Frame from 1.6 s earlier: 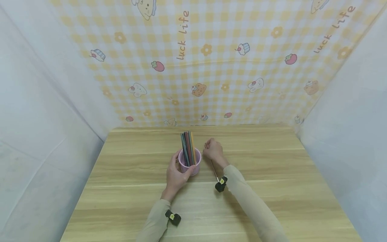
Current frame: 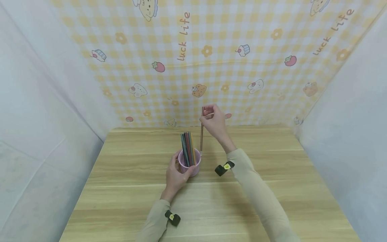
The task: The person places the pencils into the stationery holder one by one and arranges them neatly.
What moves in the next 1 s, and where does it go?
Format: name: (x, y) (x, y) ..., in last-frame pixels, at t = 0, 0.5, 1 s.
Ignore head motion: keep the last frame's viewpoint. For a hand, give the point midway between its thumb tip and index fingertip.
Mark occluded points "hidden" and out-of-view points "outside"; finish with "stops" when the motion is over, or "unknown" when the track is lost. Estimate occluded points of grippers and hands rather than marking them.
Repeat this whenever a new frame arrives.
brown pencil: (202, 130) (195, 141) (193, 148)
right hand: (200, 113) (192, 123) (190, 133)

